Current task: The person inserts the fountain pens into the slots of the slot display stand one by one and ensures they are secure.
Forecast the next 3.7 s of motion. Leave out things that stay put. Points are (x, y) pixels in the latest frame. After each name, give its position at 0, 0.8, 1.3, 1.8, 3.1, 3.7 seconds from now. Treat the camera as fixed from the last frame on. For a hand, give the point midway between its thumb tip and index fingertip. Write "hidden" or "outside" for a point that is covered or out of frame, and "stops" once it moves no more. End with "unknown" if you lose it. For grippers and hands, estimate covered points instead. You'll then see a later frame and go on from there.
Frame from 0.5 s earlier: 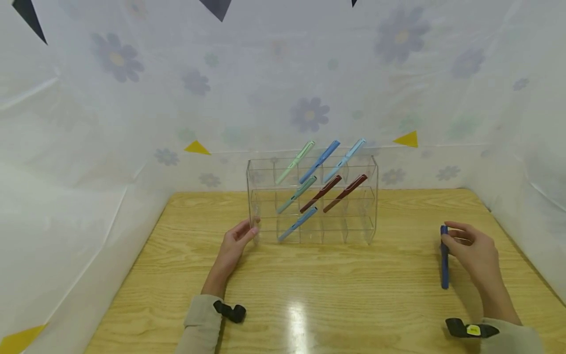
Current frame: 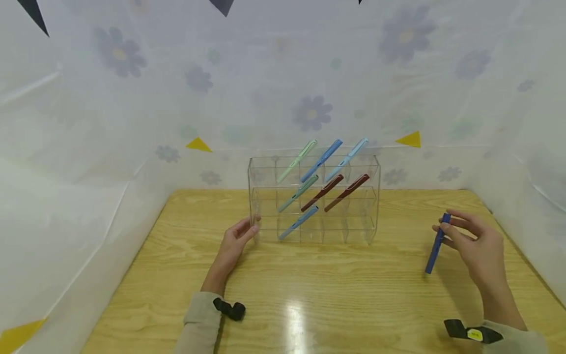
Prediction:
dark blue fountain pen: (438, 243) (398, 209) (369, 199) (349, 205) (322, 222) (321, 222)
right hand: (446, 218) (417, 189) (389, 183) (368, 190) (338, 209) (341, 208)

